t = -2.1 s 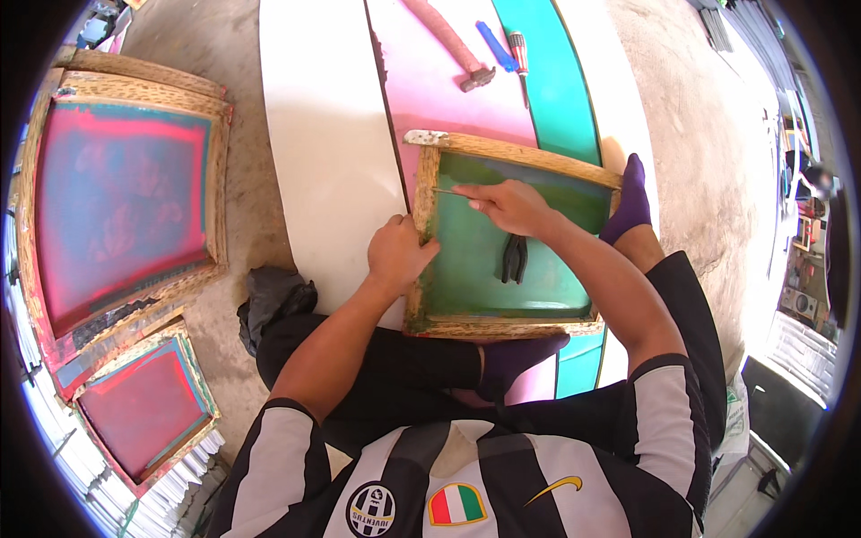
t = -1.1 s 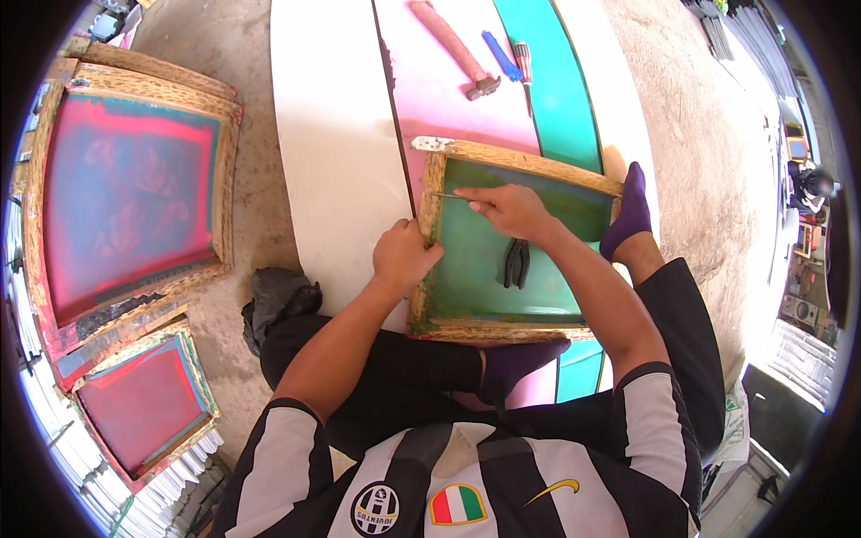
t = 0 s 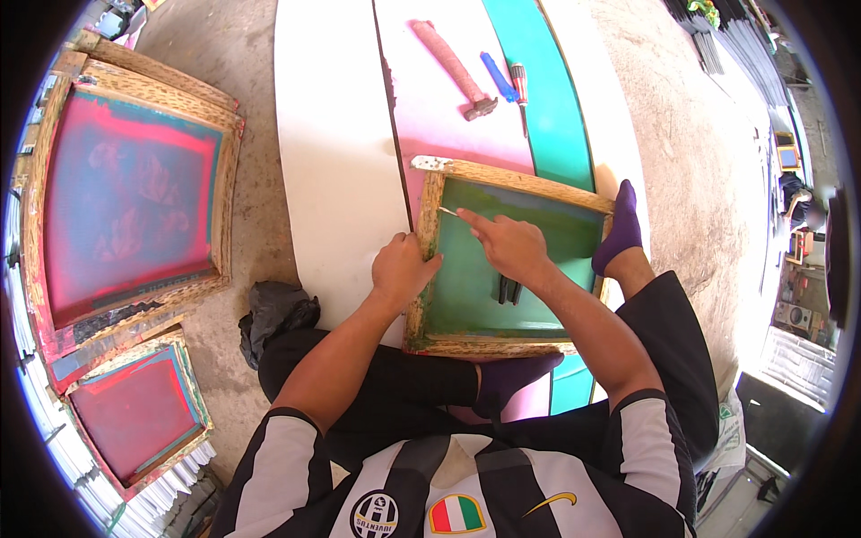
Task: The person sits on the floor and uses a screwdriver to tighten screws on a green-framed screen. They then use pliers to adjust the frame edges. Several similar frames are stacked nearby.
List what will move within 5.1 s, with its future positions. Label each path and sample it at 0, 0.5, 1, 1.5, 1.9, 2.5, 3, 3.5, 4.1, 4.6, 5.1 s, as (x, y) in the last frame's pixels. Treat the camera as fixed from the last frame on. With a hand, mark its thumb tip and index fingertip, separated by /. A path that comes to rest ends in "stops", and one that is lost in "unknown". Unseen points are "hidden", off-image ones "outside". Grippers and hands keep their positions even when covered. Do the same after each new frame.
thin screwdriver with red handle: (471, 221) (471, 224) (471, 216) (472, 213) (472, 213) (467, 214) (466, 211) (464, 208) stops
left hand: (437, 259)/(416, 252) (435, 257)/(416, 243) (434, 257)/(413, 240) (436, 256)/(415, 239) (439, 258)/(416, 238) (440, 255)/(415, 232) stops
right hand: (478, 234)/(463, 211) (477, 236)/(458, 211) (476, 224)/(456, 205) (472, 217)/(453, 202) (470, 213)/(454, 202) (473, 225)/(458, 203) (472, 224)/(456, 202) (474, 222)/(457, 202) (472, 218)/(456, 197) (475, 218)/(455, 195) (468, 211)/(450, 195)

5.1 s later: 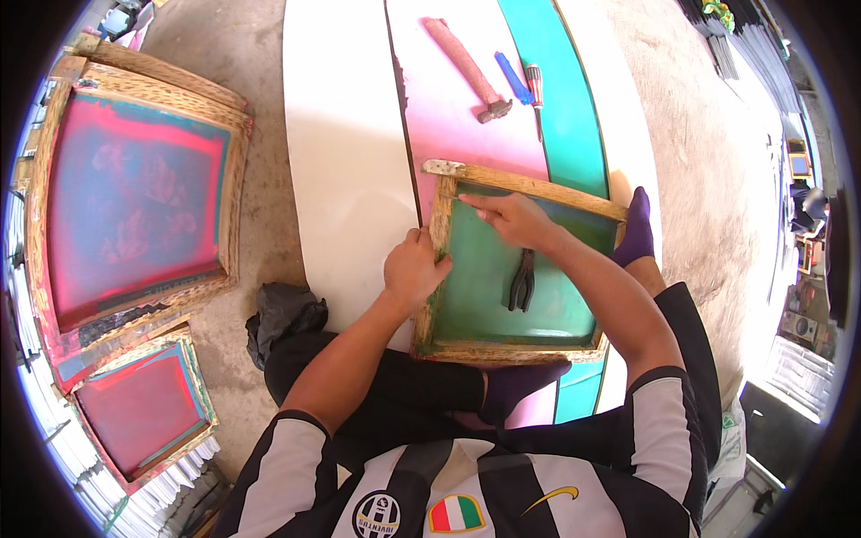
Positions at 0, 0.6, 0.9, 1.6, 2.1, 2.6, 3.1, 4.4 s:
right hand: (480, 216)/(462, 198) (474, 211)/(493, 209) (472, 204)/(497, 211) (464, 203)/(486, 212) (477, 213)/(499, 217) (475, 215)/(498, 220) (475, 213)/(495, 218) (469, 209)/(493, 219)

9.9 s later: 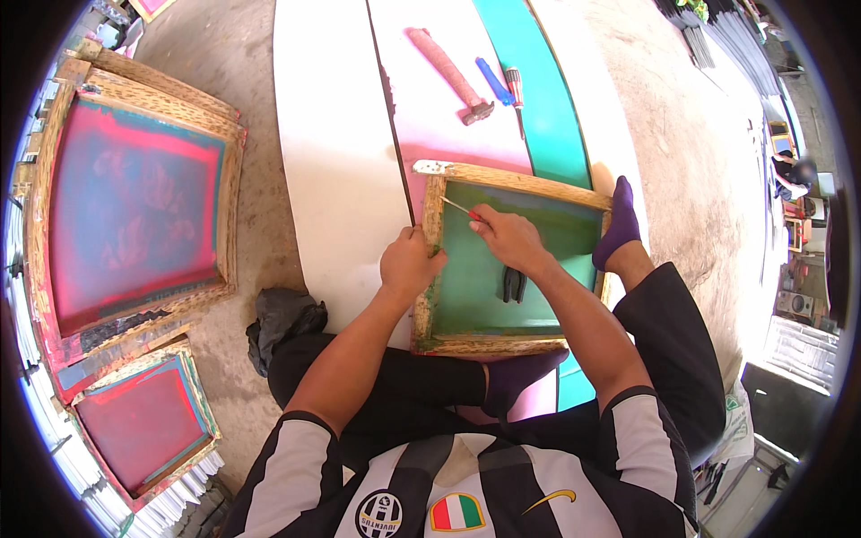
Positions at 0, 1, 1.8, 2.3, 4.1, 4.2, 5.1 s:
right hand: (475, 222)/(480, 221) (473, 219)/(479, 224) (466, 208)/(481, 220) (471, 215)/(474, 222) (481, 228)/(467, 209) (483, 230)/(469, 210) (479, 228)/(460, 206)

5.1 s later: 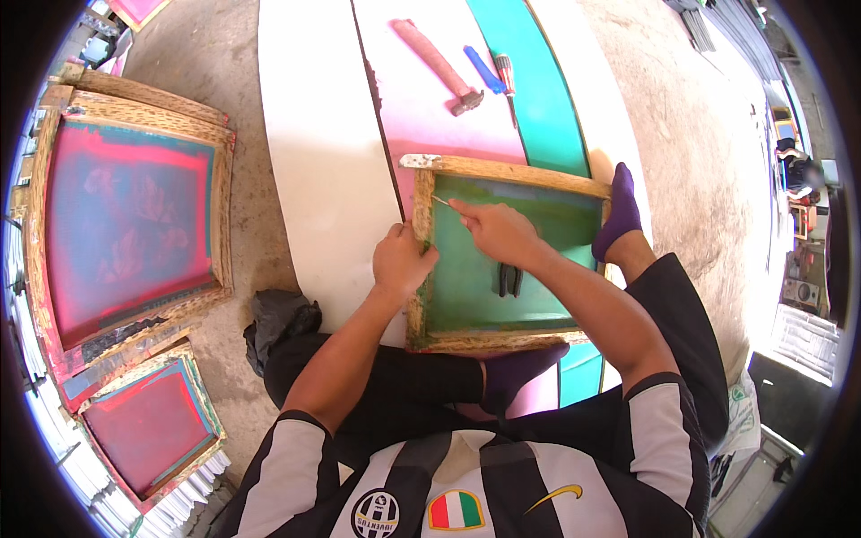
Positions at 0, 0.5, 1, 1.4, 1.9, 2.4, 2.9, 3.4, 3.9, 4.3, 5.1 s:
thin screwdriver with red handle: (465, 214) (457, 206) (465, 197) (458, 192) (459, 192) (456, 192) (452, 190) (462, 190) stops
right hand: (471, 221)/(451, 199) (453, 208)/(437, 196) (471, 207)/(454, 184) (464, 206)/(448, 184) (463, 205)/(443, 181) (461, 201)/(442, 181) stops

